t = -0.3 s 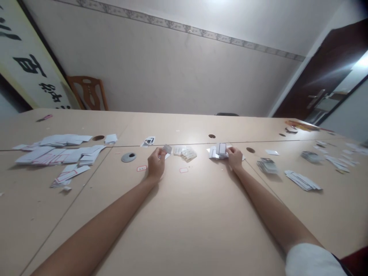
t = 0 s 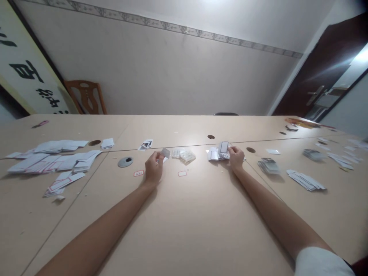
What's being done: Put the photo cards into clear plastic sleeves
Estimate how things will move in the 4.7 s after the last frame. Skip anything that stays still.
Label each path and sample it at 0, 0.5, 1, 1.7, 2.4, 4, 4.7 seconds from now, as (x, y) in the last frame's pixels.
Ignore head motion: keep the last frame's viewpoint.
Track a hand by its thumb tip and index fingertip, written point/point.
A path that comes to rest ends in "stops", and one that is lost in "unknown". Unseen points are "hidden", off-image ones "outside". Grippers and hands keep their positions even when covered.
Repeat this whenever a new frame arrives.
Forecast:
dark printed sticker label: (166, 153) (165, 152) (167, 154) (178, 155) (209, 140) (189, 144) (265, 130)
white backing paper with black outline: (224, 148) (219, 153) (214, 152) hidden hidden hidden hidden
clear plastic case with yellowish contents: (187, 156) (187, 156) (187, 156) (187, 156) (187, 155) (179, 165) (180, 164)
left hand: (162, 153)/(164, 155) (162, 154)/(164, 157) (164, 154)/(165, 155) (180, 165)/(182, 165) (192, 157)/(186, 148) (182, 168)/(178, 161) (183, 167)/(179, 161)
right hand: (228, 147)/(226, 150) (217, 150)/(218, 147) (215, 152)/(212, 149) (182, 157)/(180, 161) (204, 148)/(209, 140) (186, 159)/(191, 145) (247, 155)/(267, 136)

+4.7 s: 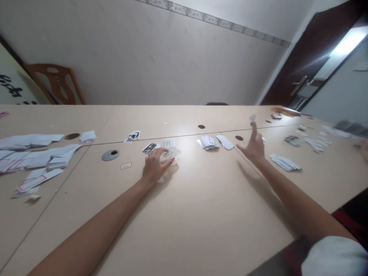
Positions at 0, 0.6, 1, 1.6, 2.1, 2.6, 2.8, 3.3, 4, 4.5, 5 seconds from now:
dark printed sticker label: (252, 119) (253, 127) (253, 124) (253, 120) (183, 137) (182, 137) (182, 137) (176, 142) (180, 139) stops
clear plastic case with yellowish contents: (170, 155) (165, 154) (162, 153) (164, 152) (170, 150) (168, 151) (168, 152) (171, 157) stops
stack of labeled clear plastic cases: (252, 150) (250, 147) (258, 145) (280, 136) stops
left hand: (173, 158)/(169, 153) (169, 156)/(163, 150) (167, 156)/(161, 151) (169, 155)/(164, 151) (170, 159)/(168, 148) (169, 161)/(163, 145) (170, 161)/(164, 147) (167, 159)/(171, 148) (172, 159)/(173, 154) stops
right hand: (235, 144)/(254, 125) (245, 149)/(255, 134) unknown

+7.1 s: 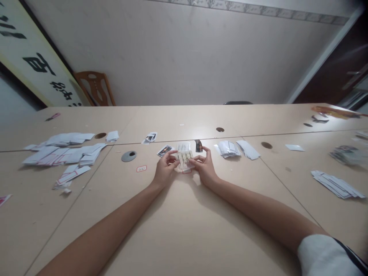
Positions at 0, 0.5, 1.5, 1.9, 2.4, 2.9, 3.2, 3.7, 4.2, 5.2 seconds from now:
dark printed sticker label: (198, 146) (198, 145) (189, 158) (186, 162) (187, 163) (189, 164) stops
clear plastic case with yellowish contents: (185, 160) (185, 160) (186, 165) (184, 166) (186, 166) stops
left hand: (181, 161)/(178, 152) (182, 160)/(182, 158) (186, 163)/(181, 157) (181, 158)/(181, 157) (183, 159)/(182, 159) (185, 162)/(184, 160) stops
right hand: (190, 160)/(200, 147) (190, 160)/(199, 146) (191, 158)/(193, 158) (187, 163)/(188, 163) (189, 161)/(190, 163) stops

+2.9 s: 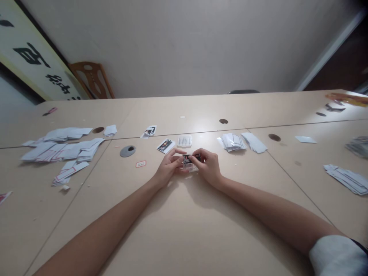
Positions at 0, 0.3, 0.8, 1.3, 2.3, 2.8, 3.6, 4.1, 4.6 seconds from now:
right hand: (191, 156)/(192, 159) (191, 156)/(192, 160) (191, 157)/(193, 159) (191, 157)/(193, 159) (190, 156)/(192, 159) (191, 156)/(192, 159) (191, 156)/(192, 159) (190, 156)/(193, 158) (196, 146)/(195, 157)

